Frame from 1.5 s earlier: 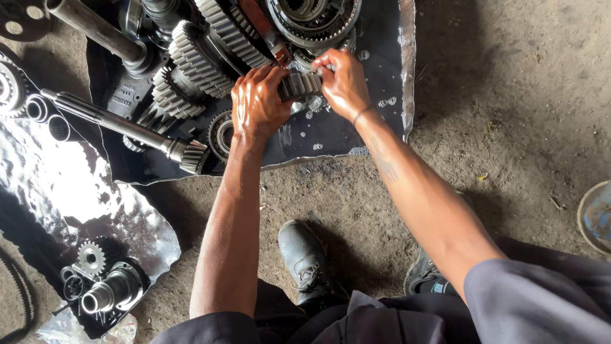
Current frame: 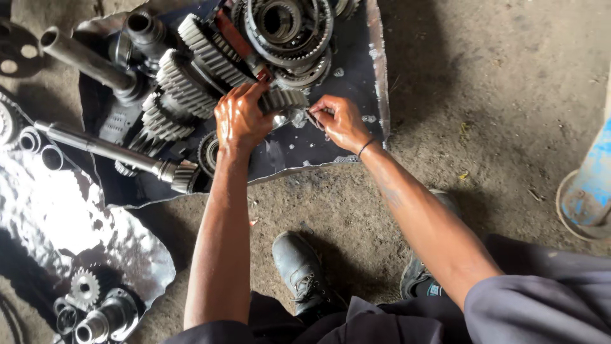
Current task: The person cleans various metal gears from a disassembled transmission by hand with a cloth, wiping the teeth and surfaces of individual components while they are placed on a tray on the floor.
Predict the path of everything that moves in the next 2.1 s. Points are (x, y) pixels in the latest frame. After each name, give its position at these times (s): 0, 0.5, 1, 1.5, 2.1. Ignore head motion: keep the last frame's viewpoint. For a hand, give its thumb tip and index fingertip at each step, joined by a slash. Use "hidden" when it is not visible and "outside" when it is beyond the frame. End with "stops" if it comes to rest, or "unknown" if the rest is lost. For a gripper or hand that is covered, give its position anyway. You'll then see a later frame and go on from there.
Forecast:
small dirty cloth: (315, 119) (312, 115) (313, 116) (328, 127) (318, 127)
right hand: (319, 110)/(316, 109) (308, 103)/(306, 101) (308, 108)/(306, 106) (320, 108)/(318, 105) (307, 99)/(302, 98)

